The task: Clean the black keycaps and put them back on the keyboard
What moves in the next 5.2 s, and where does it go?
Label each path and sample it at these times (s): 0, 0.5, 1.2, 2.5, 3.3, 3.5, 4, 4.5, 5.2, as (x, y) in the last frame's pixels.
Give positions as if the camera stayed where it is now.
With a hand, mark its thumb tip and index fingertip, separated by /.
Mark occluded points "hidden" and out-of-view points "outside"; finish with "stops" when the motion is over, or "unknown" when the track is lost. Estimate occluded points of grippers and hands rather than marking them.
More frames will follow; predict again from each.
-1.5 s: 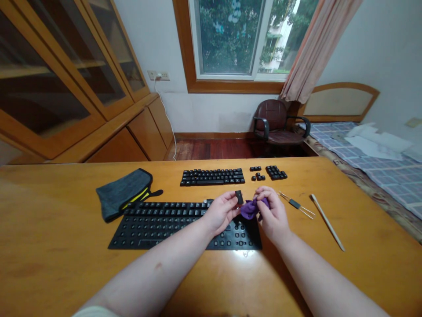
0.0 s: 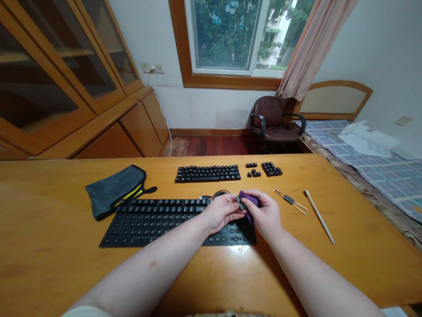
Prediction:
purple cleaning cloth: (250, 202) (251, 207) (251, 200) (247, 204) (242, 207) (247, 212) (260, 207) (273, 218) (277, 222)
long black keycap: (241, 203) (237, 199) (237, 197) (234, 194) (232, 203) (237, 198) (242, 207) (253, 201) (252, 208)
left hand: (241, 203)/(242, 201) (238, 202)/(238, 200) (240, 202)/(233, 196) (233, 198)/(234, 189) (235, 204)/(241, 200) (234, 200)/(239, 192) (240, 207)/(247, 194) (251, 236)/(249, 204) unknown
right hand: (244, 200)/(244, 194) (239, 208)/(245, 203) (243, 198)/(246, 192) (250, 201)/(244, 194) (242, 208)/(235, 202) (251, 202)/(245, 200) (247, 215)/(241, 200) (259, 208)/(253, 195) (257, 215)/(252, 203)

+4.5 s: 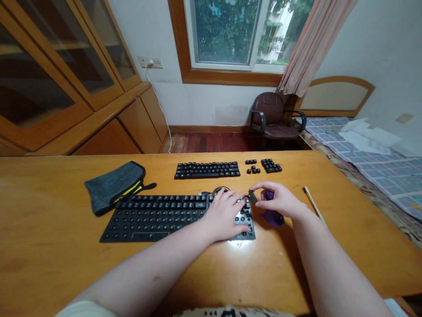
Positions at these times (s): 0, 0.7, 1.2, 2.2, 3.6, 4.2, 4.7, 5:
purple cleaning cloth: (272, 214) (276, 217) (276, 220) hidden (296, 202) (289, 170) (286, 168) (287, 165)
long black keycap: (253, 197) (251, 204) (249, 207) stops
right hand: (258, 204)/(252, 191) (256, 210)/(251, 199) (257, 212)/(251, 202) (255, 210)/(250, 209) (279, 181)/(283, 178) (274, 158)/(275, 159) (270, 161)/(271, 161) (274, 155)/(276, 156)

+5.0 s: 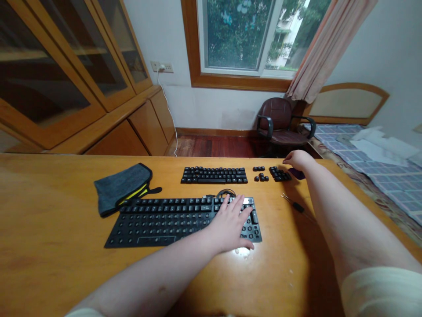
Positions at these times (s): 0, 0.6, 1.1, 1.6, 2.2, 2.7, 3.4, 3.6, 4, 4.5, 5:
purple cleaning cloth: (297, 173) (267, 225) (252, 196) (248, 207) (245, 213) (241, 219) (240, 217) (245, 216) stops
small black keycap: (285, 162) (246, 207) (241, 201) stops
left hand: (257, 250)/(251, 208) (246, 211)/(250, 200) (240, 204)/(241, 196) (241, 206)/(241, 200) (239, 203)/(240, 198) (237, 205)/(240, 200) (237, 204)/(240, 199) (238, 204)/(242, 199) (239, 203)/(242, 193) (239, 204)/(238, 196) (237, 201)/(240, 195)
right hand: (283, 163)/(285, 163) (248, 205)/(248, 204) (257, 194)/(255, 184) (252, 195)/(251, 188) (249, 198)/(246, 192) (245, 209)/(242, 198) (243, 207)/(243, 200) (246, 202)/(245, 201) (247, 201)/(246, 197) (246, 202)/(245, 199) (243, 204)/(243, 194)

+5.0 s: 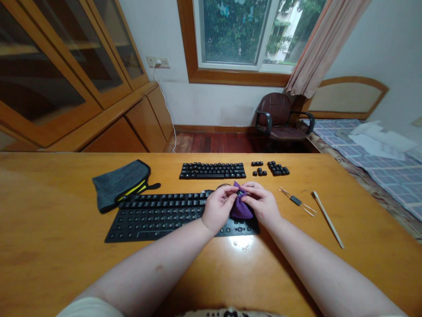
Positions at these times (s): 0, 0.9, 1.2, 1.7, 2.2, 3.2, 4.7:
small black keycap: (240, 194) (240, 195) (240, 194) (241, 195) (240, 196) (236, 192) (246, 201)
left hand: (235, 194)/(238, 189) (236, 196)/(239, 193) (237, 196)/(238, 191) (235, 197)/(241, 193) (236, 197)/(242, 194) (234, 188)/(237, 186) (236, 204)/(243, 197)
right hand: (241, 198)/(240, 188) (242, 197)/(242, 194) (243, 196)/(243, 192) (240, 199)/(240, 191) (240, 198)/(241, 193) (250, 191)/(248, 194) (250, 209)/(248, 204)

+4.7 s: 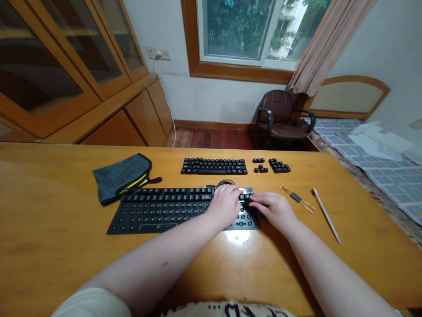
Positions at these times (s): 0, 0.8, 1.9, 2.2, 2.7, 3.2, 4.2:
right hand: (251, 204)/(249, 200) (250, 206)/(246, 206) (251, 207)/(248, 207) (249, 209)/(247, 208) (250, 209)/(248, 210) (293, 174)/(296, 177) (273, 158)/(272, 159)

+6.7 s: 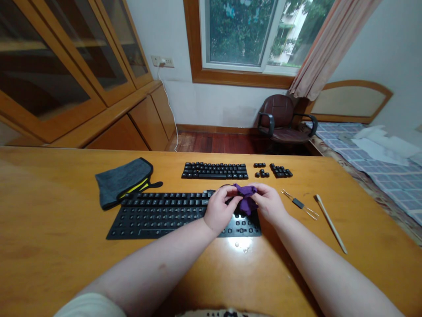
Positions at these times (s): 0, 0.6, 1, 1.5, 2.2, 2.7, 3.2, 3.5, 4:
purple cleaning cloth: (246, 197) (247, 204) (245, 205) (245, 204) (240, 204) (241, 206) (241, 206) (244, 205) (244, 204)

